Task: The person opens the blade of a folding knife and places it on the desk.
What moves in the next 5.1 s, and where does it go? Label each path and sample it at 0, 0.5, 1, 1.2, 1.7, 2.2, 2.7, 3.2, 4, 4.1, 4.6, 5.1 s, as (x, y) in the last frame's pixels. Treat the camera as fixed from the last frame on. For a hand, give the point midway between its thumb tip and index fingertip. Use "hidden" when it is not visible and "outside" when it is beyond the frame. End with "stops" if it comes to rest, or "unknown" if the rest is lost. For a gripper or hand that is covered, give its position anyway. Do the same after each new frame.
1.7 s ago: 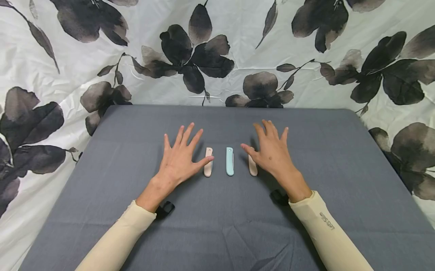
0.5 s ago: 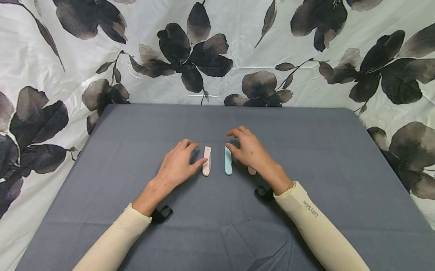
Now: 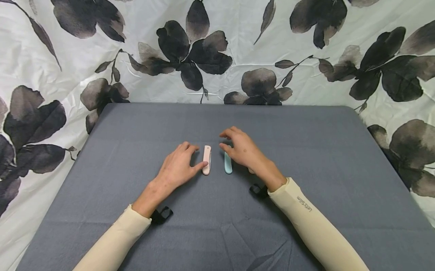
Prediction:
pink folding knife: (207, 160) (207, 160) (207, 160) (207, 160) (207, 159) (207, 159) (207, 160) (207, 158) (205, 147) (205, 145) (204, 146) (203, 148)
left hand: (207, 157) (209, 162) (210, 163) (210, 164) (210, 164) (210, 165) (210, 167) (211, 166) (210, 154) (210, 153) (208, 149) (206, 148)
right hand: (225, 141) (220, 143) (216, 144) (215, 144) (212, 143) (211, 144) (211, 147) (212, 146) (211, 136) (210, 136) (209, 136) (209, 139)

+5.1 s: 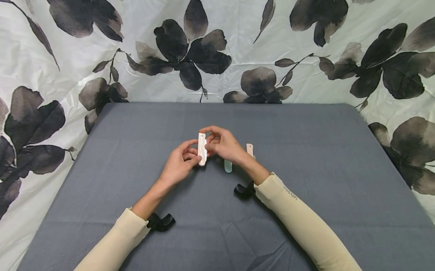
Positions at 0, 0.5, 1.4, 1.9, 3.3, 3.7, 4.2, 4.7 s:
pink folding knife: (202, 149) (202, 149) (198, 149) (197, 146) (199, 152) (200, 154) (201, 155) (202, 158)
left hand: (205, 149) (205, 149) (202, 148) (202, 146) (203, 152) (203, 155) (204, 157) (205, 161)
right hand: (208, 140) (209, 140) (211, 142) (212, 141) (218, 140) (220, 140) stops

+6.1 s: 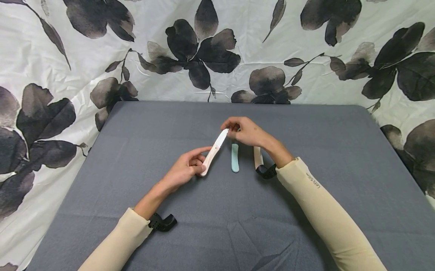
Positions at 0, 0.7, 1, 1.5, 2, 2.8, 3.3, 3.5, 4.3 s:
pink folding knife: (213, 154) (210, 149) (209, 150) (209, 152) (209, 154) (206, 151) (207, 147) stops
left hand: (214, 159) (214, 161) (213, 163) (213, 162) (213, 165) (211, 164) (216, 159) (221, 156) (232, 161)
right hand: (229, 132) (227, 125) (225, 126) (223, 127) (222, 131) (219, 132) (233, 129) (238, 131) (239, 143)

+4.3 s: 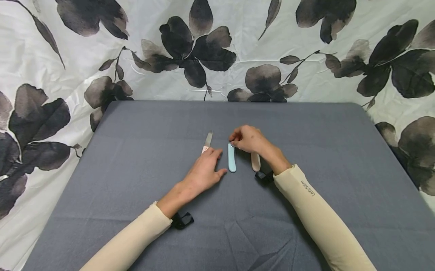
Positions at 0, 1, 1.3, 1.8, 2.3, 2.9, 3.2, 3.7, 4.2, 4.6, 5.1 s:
light blue folding knife: (232, 157) (230, 155) (230, 151) (228, 145) (227, 143) (224, 141) (224, 142) (224, 145) stops
left hand: (230, 161) (235, 161) (235, 156) (233, 150) (231, 148) (228, 142) stops
right hand: (236, 142) (235, 143) (236, 139) (234, 133) (232, 134) (230, 133) (230, 134) (232, 137) stops

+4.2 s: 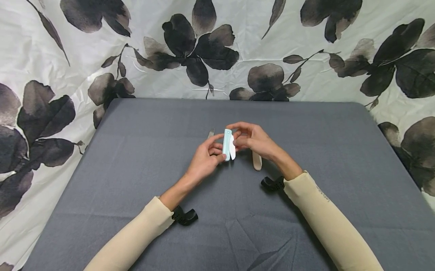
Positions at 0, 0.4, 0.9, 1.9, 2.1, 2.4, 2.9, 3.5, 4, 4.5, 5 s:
left hand: (231, 145) (231, 144) (230, 145) (230, 150) (230, 152) (229, 154) (229, 152) (230, 149) (229, 151) (229, 152) (232, 148)
right hand: (235, 135) (234, 137) (235, 137) (242, 140) (243, 141) (243, 142) (243, 137) (246, 136) (248, 131) (250, 127) (249, 126)

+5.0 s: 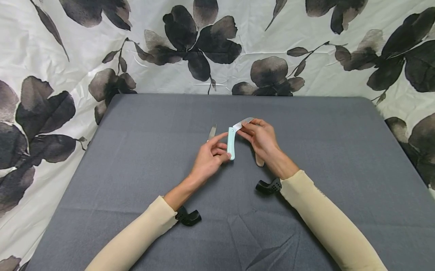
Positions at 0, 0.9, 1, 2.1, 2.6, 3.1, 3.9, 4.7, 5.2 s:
left hand: (235, 144) (236, 147) (237, 147) (238, 151) (237, 158) (235, 158) (240, 154) (259, 157) (261, 156)
right hand: (252, 122) (250, 118) (250, 118) (247, 118) (244, 123) (240, 126) (248, 123) (261, 134) (261, 139)

